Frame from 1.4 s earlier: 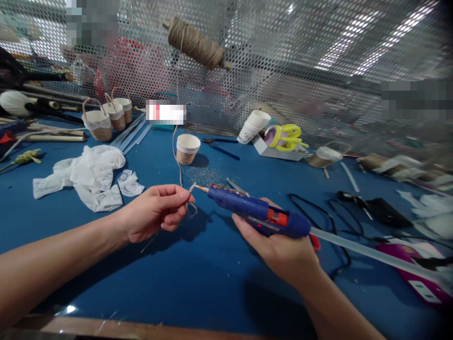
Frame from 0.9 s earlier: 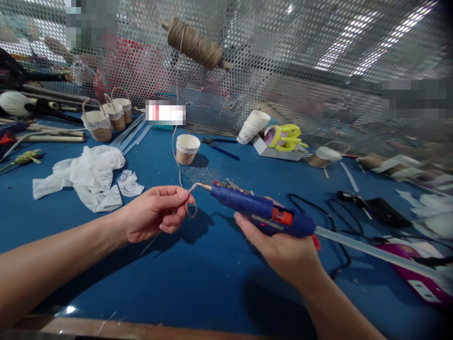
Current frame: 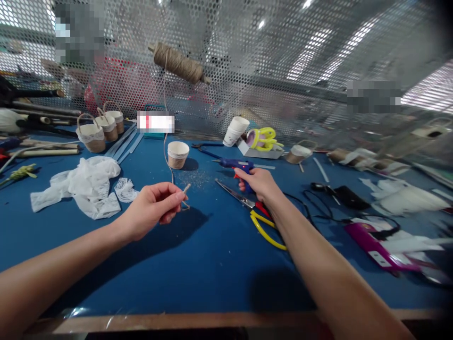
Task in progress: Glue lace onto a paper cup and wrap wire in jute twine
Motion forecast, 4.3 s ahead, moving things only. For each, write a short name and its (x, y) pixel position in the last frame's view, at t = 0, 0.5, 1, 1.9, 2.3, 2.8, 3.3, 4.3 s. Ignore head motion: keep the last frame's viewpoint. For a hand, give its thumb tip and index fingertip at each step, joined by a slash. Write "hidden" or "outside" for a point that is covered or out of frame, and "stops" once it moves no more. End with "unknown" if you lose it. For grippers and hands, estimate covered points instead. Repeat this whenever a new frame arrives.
thin metal wire: (177, 202) (176, 193) (191, 220) (209, 233) (212, 234) (212, 238) (210, 231) (205, 235)
left hand: (242, 193)/(237, 201) (242, 186)/(241, 194) (256, 189)/(254, 190) (254, 202)/(249, 208) (252, 198)/(246, 205) (249, 194)/(242, 201) (250, 197)/(245, 202) (254, 200)/(246, 202)
right hand: (287, 170)/(293, 179) (254, 199)/(256, 209) (245, 206)/(244, 212) (252, 215)/(252, 224) (252, 217)/(250, 219) (252, 219)/(249, 221) (251, 216)/(250, 218) (249, 215)/(249, 218)

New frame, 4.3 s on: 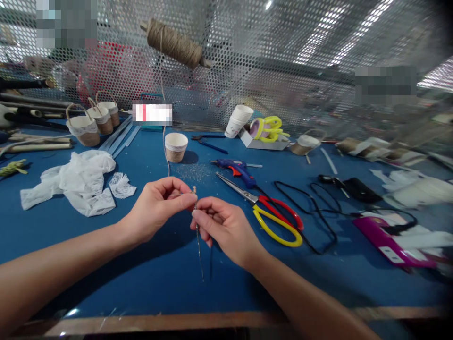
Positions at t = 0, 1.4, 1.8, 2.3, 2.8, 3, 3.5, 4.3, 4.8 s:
thin metal wire: (198, 234) (199, 219) (198, 217) (197, 220) (201, 231) (201, 232) (198, 222) stops
right hand: (247, 212)/(246, 215) (246, 201)/(248, 204) (247, 201)/(248, 207) (242, 204)/(248, 209) (247, 200)/(251, 205) (247, 199)/(251, 204) (245, 202)/(251, 207) (247, 201)/(251, 204) (244, 205)/(247, 208)

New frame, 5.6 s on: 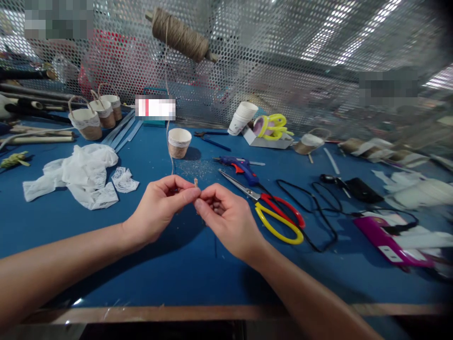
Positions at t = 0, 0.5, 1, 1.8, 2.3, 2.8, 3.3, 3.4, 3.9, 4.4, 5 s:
thin metal wire: (202, 213) (203, 220) (202, 220) (205, 220) (205, 218) (203, 217) (205, 221) (207, 224) (204, 229) (207, 227) (204, 224)

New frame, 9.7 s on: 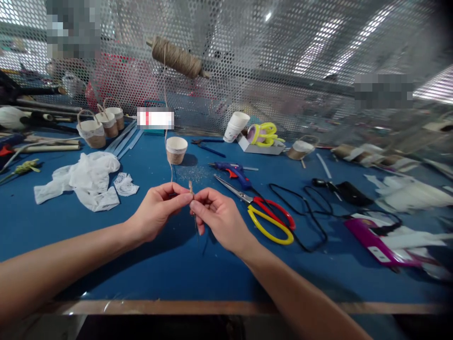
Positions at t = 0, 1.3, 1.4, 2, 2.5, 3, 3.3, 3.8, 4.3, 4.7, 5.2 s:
thin metal wire: (195, 216) (204, 216) (204, 218) (208, 227) (201, 222) (207, 226) (209, 223) (205, 222) (202, 220) (202, 217) (205, 220)

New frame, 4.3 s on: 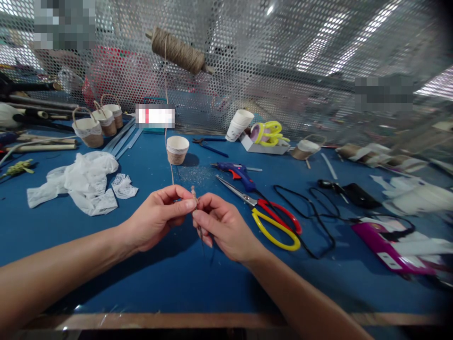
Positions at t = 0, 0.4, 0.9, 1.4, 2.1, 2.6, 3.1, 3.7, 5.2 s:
thin metal wire: (200, 229) (200, 224) (204, 228) (202, 227) (198, 233) (186, 245) (184, 243) (185, 246) (173, 249)
left hand: (252, 201)/(243, 203) (252, 201)/(242, 204) (253, 203)/(244, 204) (253, 202)/(242, 204) (252, 199)/(241, 203) (257, 206)/(243, 212) (257, 206)/(241, 211) (252, 202)/(240, 209) (250, 208)/(239, 215)
right hand: (247, 210)/(252, 213) (247, 209)/(252, 213) (250, 212)/(254, 215) (246, 210)/(249, 216) (250, 208)/(251, 213) (261, 207)/(248, 191) (261, 207)/(247, 196) (260, 205)/(248, 193) (325, 167)/(308, 192)

